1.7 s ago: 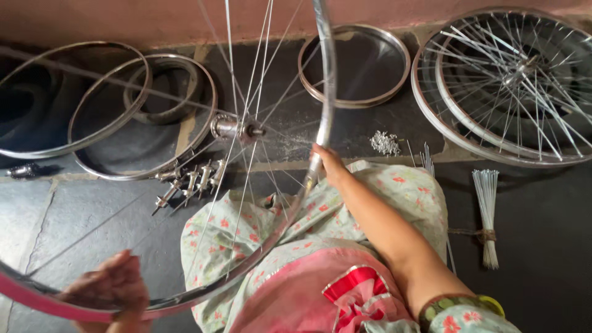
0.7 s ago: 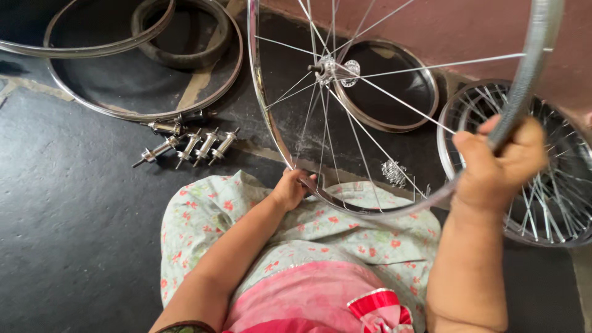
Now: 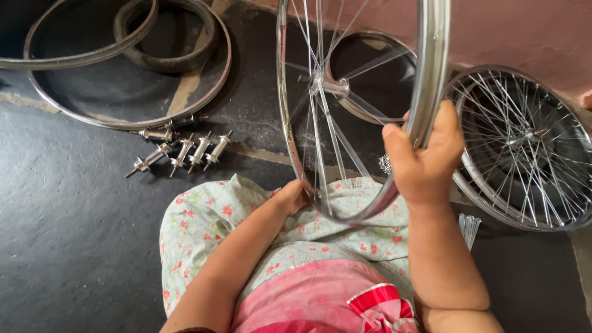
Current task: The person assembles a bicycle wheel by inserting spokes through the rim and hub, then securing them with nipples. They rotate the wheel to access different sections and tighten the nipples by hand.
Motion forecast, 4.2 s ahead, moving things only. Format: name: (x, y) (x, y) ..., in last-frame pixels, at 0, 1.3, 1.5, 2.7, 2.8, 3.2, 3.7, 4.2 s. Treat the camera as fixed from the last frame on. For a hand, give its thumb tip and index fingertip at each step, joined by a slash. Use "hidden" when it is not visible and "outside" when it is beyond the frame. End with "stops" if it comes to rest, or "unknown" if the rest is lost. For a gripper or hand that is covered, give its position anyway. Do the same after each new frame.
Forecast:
partly spoked silver bicycle wheel: (335, 87) (332, 82) (339, 83) (368, 117) (365, 117) (364, 118) (359, 116) (356, 114)
left hand: (312, 184)/(318, 182) (301, 179)/(299, 167) (308, 153)/(293, 127) (409, 174)/(378, 111) (403, 175)/(376, 113) (389, 190)/(373, 118) (385, 194)/(375, 128) (382, 203)/(375, 139)
right hand: (396, 127)/(417, 126) (370, 146)/(394, 129) (364, 158)/(385, 146) (417, 164)/(414, 146) (411, 167)/(405, 149) (418, 153)/(409, 139) (424, 56)/(411, 36) (465, 22)/outside

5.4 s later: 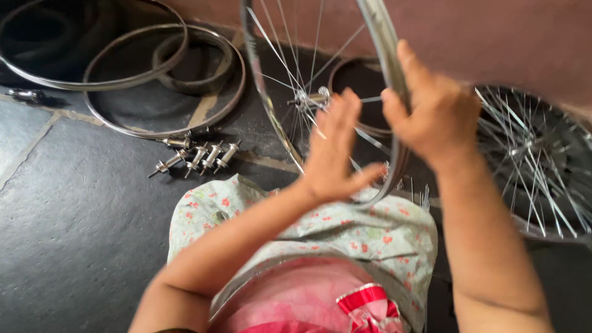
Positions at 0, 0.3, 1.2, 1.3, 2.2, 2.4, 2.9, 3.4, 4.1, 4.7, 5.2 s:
partly spoked silver bicycle wheel: (314, 100) (314, 100) (295, 85) (294, 84) (339, 73) (338, 74) (323, 84) (331, 90) (298, 80) (309, 83) (309, 99)
right hand: (388, 93)/(406, 43) (427, 86)/(435, 43) (341, 152)/(336, 151) (342, 151)/(338, 149) (337, 160)/(334, 158) (337, 160)/(335, 159) (338, 161)/(335, 159) (336, 162)/(334, 161) (337, 162)/(334, 161) (335, 164)/(332, 162) (329, 101)/(327, 99)

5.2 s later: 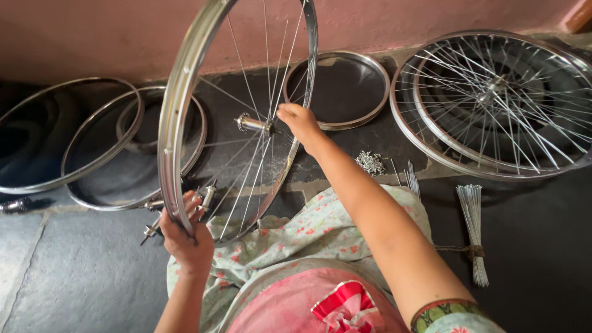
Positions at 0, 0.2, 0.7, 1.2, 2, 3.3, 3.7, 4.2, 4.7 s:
partly spoked silver bicycle wheel: (252, 123) (246, 122) (248, 123) (247, 118) (250, 116) (238, 135) (232, 136) (233, 133) (253, 128)
left hand: (193, 223)/(170, 200) (193, 223)/(171, 202) (208, 231)/(184, 214) (237, 229)/(214, 215) (194, 146)/(184, 135) (207, 187)/(217, 162) (196, 204)/(204, 177) (206, 191)/(213, 162) (285, 151)/(278, 136)
right hand: (281, 114)/(280, 112) (273, 107)/(273, 107) (265, 102)/(263, 109) (257, 91)/(252, 96) (260, 100)/(259, 102) (307, 134)/(308, 134) (350, 174)/(350, 166) (339, 174)/(342, 174) (339, 196)/(336, 195)

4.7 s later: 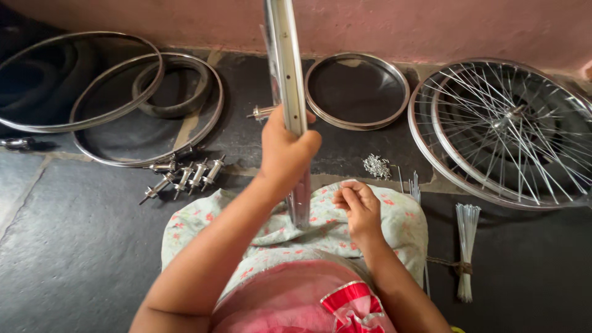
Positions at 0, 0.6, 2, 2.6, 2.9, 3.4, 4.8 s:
left hand: (312, 136)/(307, 121) (301, 149)/(318, 140) (302, 144)/(310, 143) (318, 141)/(325, 135) (319, 139)/(324, 132) (322, 138)/(328, 133) (313, 147)/(322, 135)
right hand: (346, 193)/(343, 191) (309, 236)/(307, 230) (360, 181)/(359, 175) (331, 136)/(332, 132) (329, 138)/(327, 134) (330, 137)/(329, 131) (333, 189)/(362, 166)

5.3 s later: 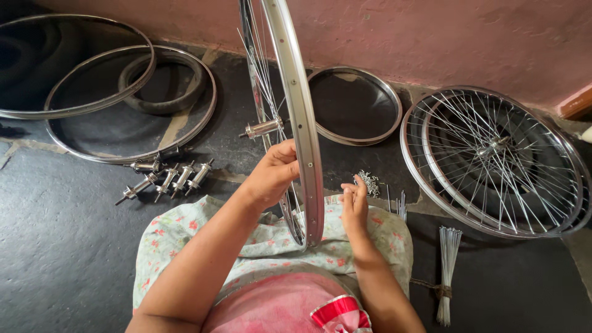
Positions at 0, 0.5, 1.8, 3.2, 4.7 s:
partly spoked silver bicycle wheel: (278, 124) (276, 124) (278, 125) (278, 120) (255, 107)
left hand: (304, 163)/(313, 159) (304, 162)/(314, 158) (304, 161)/(314, 161) (303, 171)/(294, 127) (189, 142)/(195, 101)
right hand: (345, 189)/(354, 175) (339, 191)/(345, 177) (339, 192)/(345, 179) (335, 194)/(342, 180) (265, 104)/(264, 77)

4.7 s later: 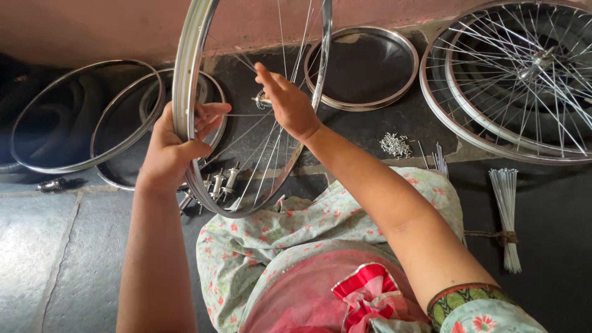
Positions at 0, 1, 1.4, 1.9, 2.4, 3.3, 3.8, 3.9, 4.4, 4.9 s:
partly spoked silver bicycle wheel: (259, 100) (268, 101) (266, 98) (258, 107) (263, 108) (258, 100) (261, 97) (263, 98) (269, 80) (281, 89)
left hand: (208, 152)/(201, 113) (236, 179)/(233, 146) (266, 192)/(252, 173) (237, 160)/(238, 123) (241, 207)/(232, 178) (233, 218)/(219, 179) (236, 210)/(222, 169) (238, 209)/(227, 170) (297, 166)/(291, 130) (345, 144)/(338, 105)
right hand: (270, 94)/(260, 67) (267, 89)/(263, 82) (272, 94)/(269, 88) (264, 123)/(259, 116) (400, 137)/(400, 133) (390, 136)/(390, 136) (394, 135)/(393, 134) (392, 132)/(391, 131) (365, 140)/(362, 140) (335, 212)/(332, 209)

